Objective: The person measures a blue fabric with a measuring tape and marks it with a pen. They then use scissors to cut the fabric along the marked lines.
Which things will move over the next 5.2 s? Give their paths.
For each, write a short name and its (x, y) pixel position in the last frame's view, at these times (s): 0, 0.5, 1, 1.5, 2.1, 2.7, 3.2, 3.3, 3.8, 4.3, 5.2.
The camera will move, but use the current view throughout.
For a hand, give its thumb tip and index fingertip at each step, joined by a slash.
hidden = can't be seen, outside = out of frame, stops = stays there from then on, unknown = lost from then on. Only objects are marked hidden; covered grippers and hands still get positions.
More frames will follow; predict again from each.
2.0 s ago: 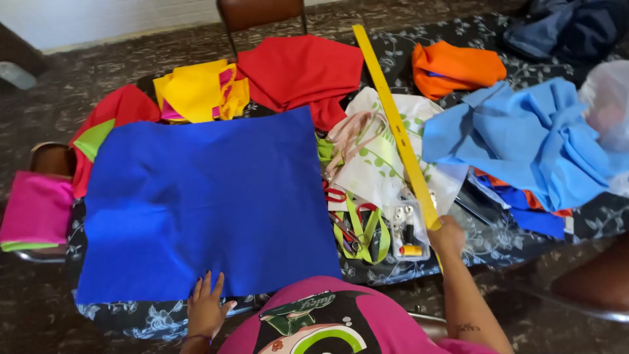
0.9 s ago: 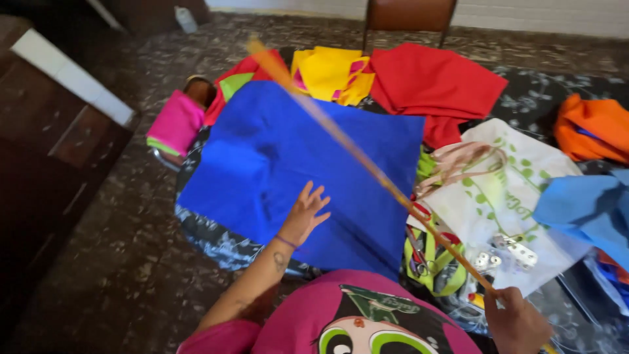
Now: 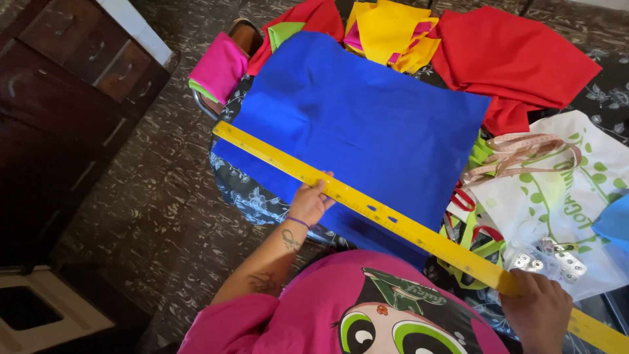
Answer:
yellow ruler: (381, 213) (283, 182) (268, 174) (279, 168) (358, 162) outside (611, 238) stops
pink measuring tape: (521, 155) (521, 155) (521, 155) (521, 155) (521, 155) (521, 155) (543, 150) (550, 147) (527, 150) (511, 157) (251, 72)
left hand: (324, 181)/(325, 174) (234, 157)/(235, 158) (221, 148)/(227, 149) (236, 142)/(238, 143) (324, 102)/(321, 100) (469, 217)/(474, 200) (531, 169)/(547, 147) (531, 158)/(546, 131) (455, 205)/(472, 186) (430, 206)/(430, 206) outside
right hand: (509, 293)/(512, 270) (448, 268)/(458, 247) (431, 259)/(446, 241) (428, 259)/(445, 243) (434, 278)/(456, 263) outside (541, 276)/(564, 270) (493, 245)/(502, 231) (461, 219)/(477, 209) (439, 222)/(435, 231) (498, 257)/(484, 260)

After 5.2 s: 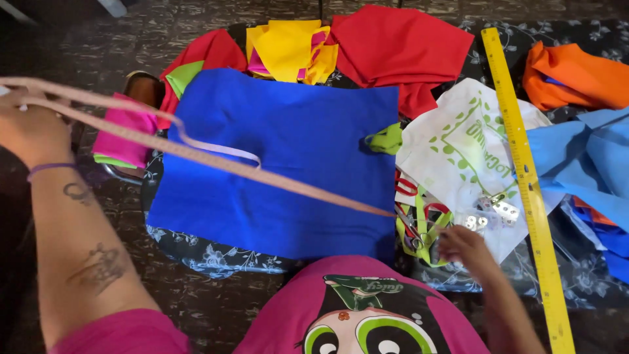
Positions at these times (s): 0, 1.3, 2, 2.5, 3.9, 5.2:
pink measuring tape: (147, 140) (206, 185) (208, 184) (190, 187) (188, 185) (179, 188)
left hand: (35, 81)/(41, 85) (319, 233)/(318, 238) (316, 236)/(314, 238) (229, 219)/(231, 223) (232, 227)/(228, 227) (226, 226)/(223, 227)
right hand: (448, 233)/(438, 239) (390, 243)/(397, 244) (391, 250)/(398, 252) (399, 249)/(400, 249) (412, 243)/(412, 241) (370, 262)/(372, 248)

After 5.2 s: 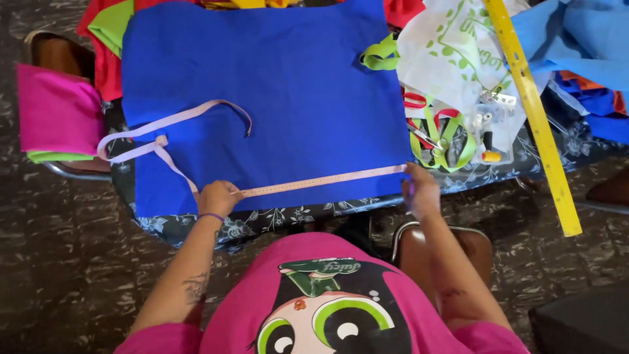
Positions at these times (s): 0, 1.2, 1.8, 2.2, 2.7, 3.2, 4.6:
purple pen: (409, 194) (399, 206) (309, 192) (305, 197) (305, 188) (303, 188) (405, 189)
left hand: (243, 193)/(239, 195) (241, 199)/(238, 201) (244, 198)/(239, 201) (244, 198)/(240, 201) (244, 198)/(240, 201) (243, 198)/(239, 201) (240, 179)/(237, 182)
right hand: (405, 183)/(404, 169) (402, 191)/(398, 177) (288, 199)/(288, 193) (285, 203)/(284, 196) (285, 190)/(286, 185) (283, 191)/(285, 188) (398, 177)/(399, 176)

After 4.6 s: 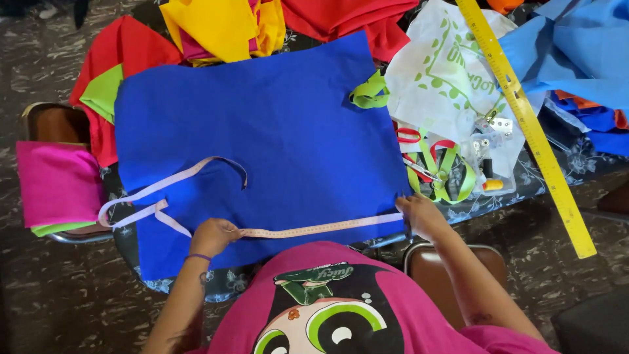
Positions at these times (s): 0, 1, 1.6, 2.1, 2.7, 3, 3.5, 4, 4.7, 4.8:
pink measuring tape: (172, 222) (172, 222) (173, 221) (174, 223) (174, 223) (174, 223) (174, 223) (174, 223) (191, 243) (190, 241)
purple pen: (408, 226) (415, 185) (361, 181) (297, 199) (294, 205) (296, 198) (294, 197) (307, 187) (371, 202) (378, 203)
left hand: (240, 234)/(238, 235) (236, 211)/(234, 212) (236, 210)/(234, 212) (233, 210)/(231, 211) (231, 210)/(231, 211) (234, 210)/(231, 211) (232, 210)/(231, 211) (232, 210)/(232, 213) (256, 283)/(256, 280) (248, 278)/(246, 278)
right hand: (400, 214)/(401, 214) (401, 178)/(421, 173) (335, 172)/(331, 166) (280, 203)/(278, 200) (277, 209)/(276, 206) (279, 200)/(276, 196) (277, 200)/(274, 195) (287, 186)/(283, 183) (367, 199)/(367, 193) (378, 203)/(376, 196)

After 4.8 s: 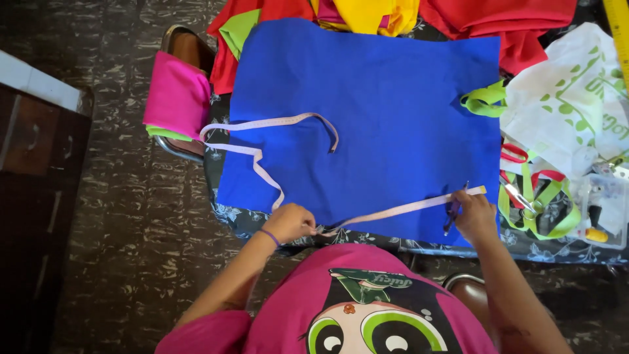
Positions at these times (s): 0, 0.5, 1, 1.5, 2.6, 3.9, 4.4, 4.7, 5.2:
pink measuring tape: (270, 180) (270, 180) (269, 185) (260, 166) stops
purple pen: (454, 209) (463, 219) (461, 209) (474, 183) (499, 163) (393, 143) (381, 144) stops
left hand: (315, 230)/(312, 231) (310, 235)/(304, 232) (309, 235)/(303, 234) (319, 176)/(318, 173) (326, 142)/(323, 142) stops
right hand: (454, 209)/(455, 202) (461, 220)/(468, 207) (461, 204)/(476, 194) (479, 181)/(483, 178) (499, 161)/(508, 161) (372, 142)/(372, 137) (360, 146)/(361, 143) (360, 145)/(359, 141) (361, 152)/(358, 148)

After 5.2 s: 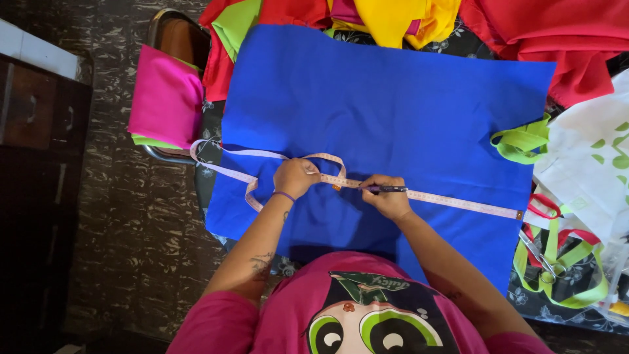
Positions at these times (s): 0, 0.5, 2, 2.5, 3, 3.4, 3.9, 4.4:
pink measuring tape: (251, 199) (251, 198) (246, 224) (247, 239) (247, 211) (254, 207) stops
royal blue fabric: (378, 154) (378, 154) (365, 172) (354, 162) stops
purple pen: (383, 189) (382, 190) (470, 330) (473, 272) (503, 168) outside (457, 171) (494, 181)
lime green ribbon: (521, 141) (521, 141) (521, 141) (521, 141) (512, 137) outside outside outside
left hand: (321, 176)/(317, 174) (322, 176)/(317, 174) (292, 270)/(289, 227) (390, 243)/(386, 245) (369, 169)/(367, 171) (378, 164)/(377, 170) (403, 160)/(402, 161) (407, 161)/(405, 163)
right hand: (363, 192)/(360, 187) (362, 193)/(361, 188) (447, 319)/(456, 320) (445, 265)/(456, 260) (516, 156)/(521, 147) outside (454, 166)/(451, 163) (499, 174)/(510, 172)

